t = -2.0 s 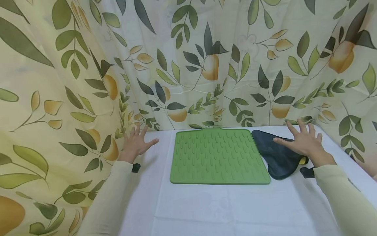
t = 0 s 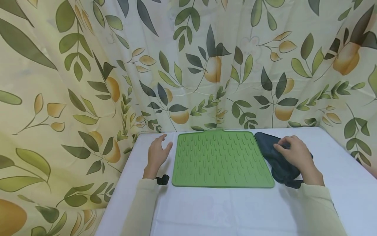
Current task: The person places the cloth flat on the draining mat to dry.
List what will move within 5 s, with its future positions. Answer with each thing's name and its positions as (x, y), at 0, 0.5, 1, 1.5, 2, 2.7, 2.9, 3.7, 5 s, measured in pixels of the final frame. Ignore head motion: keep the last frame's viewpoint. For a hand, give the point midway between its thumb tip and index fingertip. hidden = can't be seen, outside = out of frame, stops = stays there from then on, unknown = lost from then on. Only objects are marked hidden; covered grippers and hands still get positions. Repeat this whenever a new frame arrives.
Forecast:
dark gray cloth with yellow underside: (284, 156) (282, 154) (282, 153) (281, 153) (276, 144) (262, 140) (259, 140) (243, 141) (220, 156)
left hand: (176, 139) (183, 151) (183, 155) stops
right hand: (282, 145) (279, 146) (282, 151) (289, 146) (291, 137) (277, 133) (274, 133) (257, 134) (230, 147)

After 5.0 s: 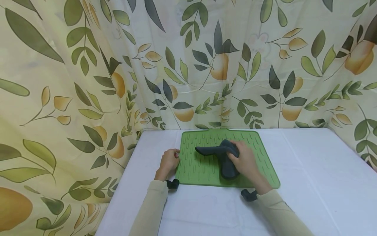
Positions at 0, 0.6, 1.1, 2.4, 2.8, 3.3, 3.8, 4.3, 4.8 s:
left hand: (186, 155) (185, 154) (187, 154) (205, 160) (204, 156) (203, 150) (199, 147) (197, 140) (197, 137)
right hand: (236, 146) (229, 155) (228, 155) (243, 150) (250, 145) (256, 145) (263, 144) (262, 136) (257, 134)

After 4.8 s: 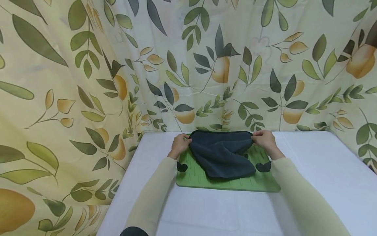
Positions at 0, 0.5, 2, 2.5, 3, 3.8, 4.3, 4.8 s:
left hand: (198, 139) (199, 141) (199, 150) (209, 169) (215, 176) (213, 175) (206, 166) (199, 165)
right hand: (258, 136) (258, 139) (259, 145) (258, 162) (255, 168) (257, 158) (260, 156) (263, 158)

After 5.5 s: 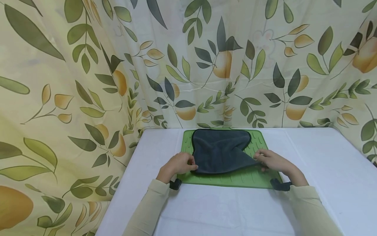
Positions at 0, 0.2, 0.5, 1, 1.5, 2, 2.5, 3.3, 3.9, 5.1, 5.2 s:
left hand: (201, 168) (199, 166) (197, 168) (197, 170) (197, 167) (199, 163) (198, 165) (198, 170) (201, 164) (196, 161) (195, 159)
right hand: (260, 158) (259, 160) (258, 162) (263, 164) (268, 168) (264, 165) (264, 168) (263, 171) (258, 163) (263, 164) (264, 163)

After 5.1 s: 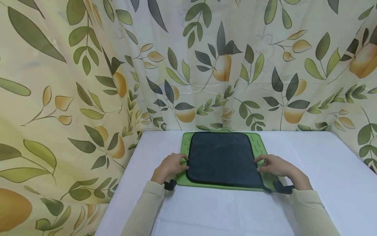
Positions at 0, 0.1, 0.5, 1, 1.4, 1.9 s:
left hand: (195, 164) (194, 161) (189, 149) (179, 142) (177, 136) unknown
right hand: (262, 167) (263, 166) (269, 154) (277, 145) (279, 139) (283, 137)

